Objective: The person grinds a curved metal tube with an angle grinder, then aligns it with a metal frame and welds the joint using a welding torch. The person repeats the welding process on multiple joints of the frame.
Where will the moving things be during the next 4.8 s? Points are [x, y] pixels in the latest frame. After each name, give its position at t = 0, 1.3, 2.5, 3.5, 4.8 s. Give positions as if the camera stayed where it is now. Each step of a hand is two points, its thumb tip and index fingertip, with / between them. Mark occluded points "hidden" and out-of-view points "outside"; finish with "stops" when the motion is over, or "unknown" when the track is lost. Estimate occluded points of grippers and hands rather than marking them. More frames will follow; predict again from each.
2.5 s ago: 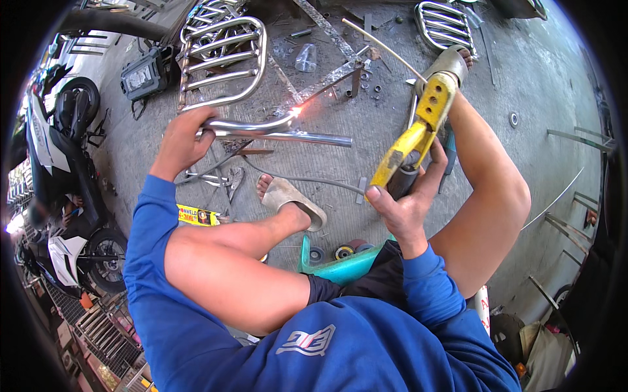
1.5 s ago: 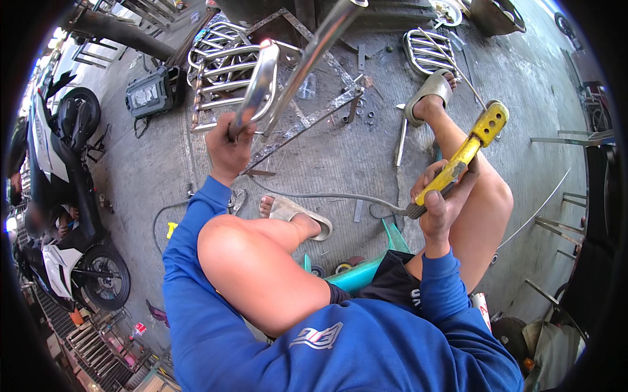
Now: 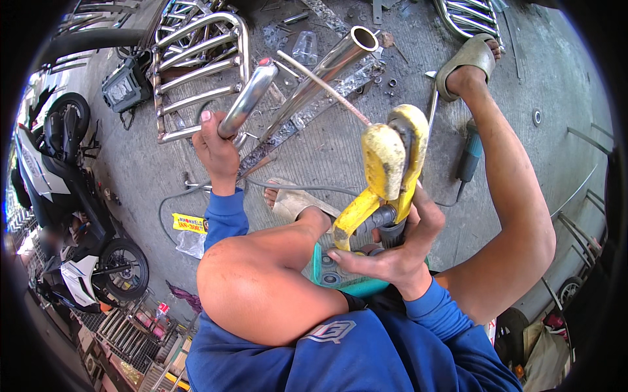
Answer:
yellow welding electrode holder with rod: [388, 181] [375, 180] [374, 179] [372, 180] [369, 179]
right hand: [331, 251]/[417, 181] [326, 250]/[411, 175] [327, 246]/[408, 175] [326, 249]/[403, 176] [327, 243]/[400, 175]

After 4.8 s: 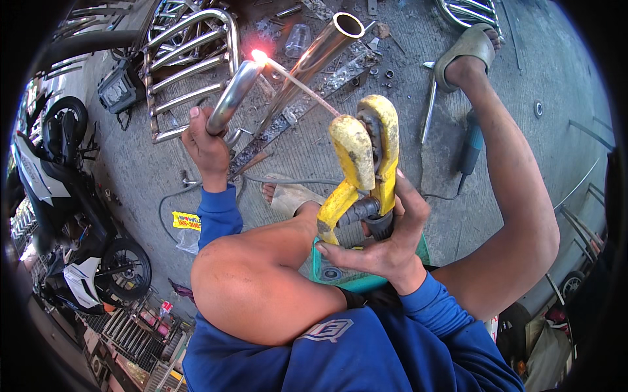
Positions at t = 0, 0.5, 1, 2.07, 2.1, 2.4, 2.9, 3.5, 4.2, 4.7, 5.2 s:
curved chrome tube frame: [237, 92] [232, 96] [237, 92] [238, 92] [238, 92] [240, 91] [274, 65] [264, 72] [225, 70] [187, 77] [466, 180]
yellow welding electrode holder with rod: [362, 174] [359, 172] [363, 173] [369, 171] [368, 172] [374, 175] [500, 209] [577, 260] [531, 218] [480, 196] [424, 193]
left hand: [188, 110]/[222, 119] [189, 110]/[217, 122] [189, 109]/[221, 117] [189, 110]/[221, 116] [189, 109]/[220, 117] [192, 108]/[224, 117] [212, 60]/[228, 92] [232, 5]/[199, 27] [207, 50]/[194, 35] [141, 8]/[153, 41] [363, 172]/[337, 191]
right hand: [321, 241]/[394, 170] [319, 245]/[388, 170] [321, 242]/[398, 170] [321, 241]/[402, 169] [321, 242]/[400, 169] [322, 248]/[400, 175] [398, 280]/[511, 199] [543, 315]/[581, 218] [471, 279]/[532, 184] [410, 265]/[489, 181] [378, 253]/[446, 196]

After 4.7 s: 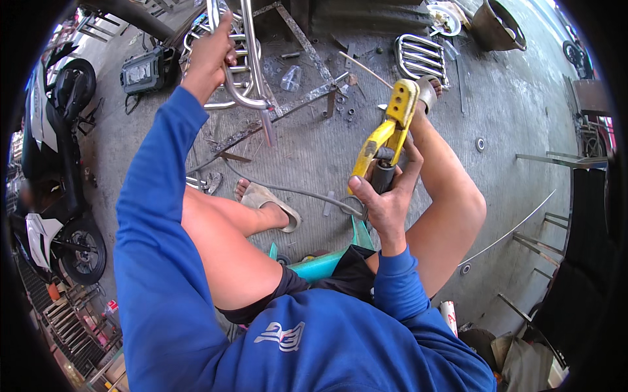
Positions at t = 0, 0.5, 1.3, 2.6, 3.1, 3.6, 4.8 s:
curved chrome tube frame: [235, 64] [361, 98] [359, 155] [364, 186] [364, 183] [339, 193] [270, 181]
yellow welding electrode holder with rod: [389, 137] [358, 152] [358, 141] [335, 157] [369, 158] [409, 161] [336, 126]
left hand: [233, 13]/[227, 35] [318, 98]/[306, 110] [348, 139]/[334, 141] [355, 191]/[361, 175] [360, 195]/[368, 176] [330, 197]/[328, 187] [310, 207]/[302, 214]
right hand: [347, 178]/[399, 139] [327, 200]/[375, 159] [326, 194]/[362, 154] [326, 208]/[337, 185] [335, 215]/[364, 185] [397, 160]/[411, 159] [340, 177]/[349, 114]

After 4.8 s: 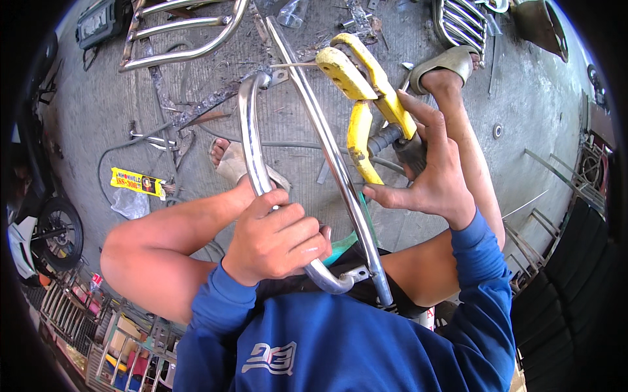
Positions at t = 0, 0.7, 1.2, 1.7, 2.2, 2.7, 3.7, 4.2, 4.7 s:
yellow welding electrode holder with rod: [376, 110] [360, 116] [359, 117] [360, 116] [358, 117] [361, 118] [362, 115] [358, 117] [369, 112]
left hand: [323, 227]/[313, 243] [310, 228]/[302, 246] [310, 228]/[304, 245] [313, 228]/[305, 244] [308, 230]/[304, 244] [312, 231]/[308, 244] [311, 233]/[304, 243] stops
right hand: [370, 191]/[399, 96] [363, 193]/[386, 103] [360, 190]/[381, 104] [363, 196]/[387, 103] [359, 193]/[382, 105] [367, 195]/[392, 104] [368, 191]/[391, 100] [365, 191]/[381, 104] [368, 191]/[391, 100]

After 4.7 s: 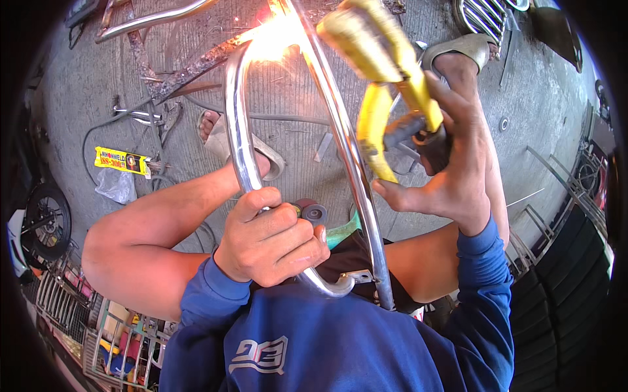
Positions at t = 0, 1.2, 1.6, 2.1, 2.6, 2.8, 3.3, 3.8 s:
curved chrome tube frame: [247, 176] [249, 177] [321, 221] [403, 222] [341, 263] [343, 263] [346, 264] [342, 266]
yellow welding electrode holder with rod: [394, 90] [384, 99] [472, 119] [364, 184] [324, 122] [321, 126] [321, 122] [327, 124]
left hand: [309, 226]/[304, 243] [310, 229]/[306, 241] [344, 210]/[317, 236] [425, 163]/[379, 191] [379, 199]/[331, 233] [382, 207]/[340, 234] [380, 210]/[346, 230] [373, 215]/[347, 226]
right hand: [384, 182]/[422, 80] [375, 177]/[411, 76] [446, 146]/[479, 121] [327, 214]/[357, 169] [288, 191]/[343, 144] [288, 192]/[344, 146] [289, 195]/[341, 144] [290, 198]/[347, 146]

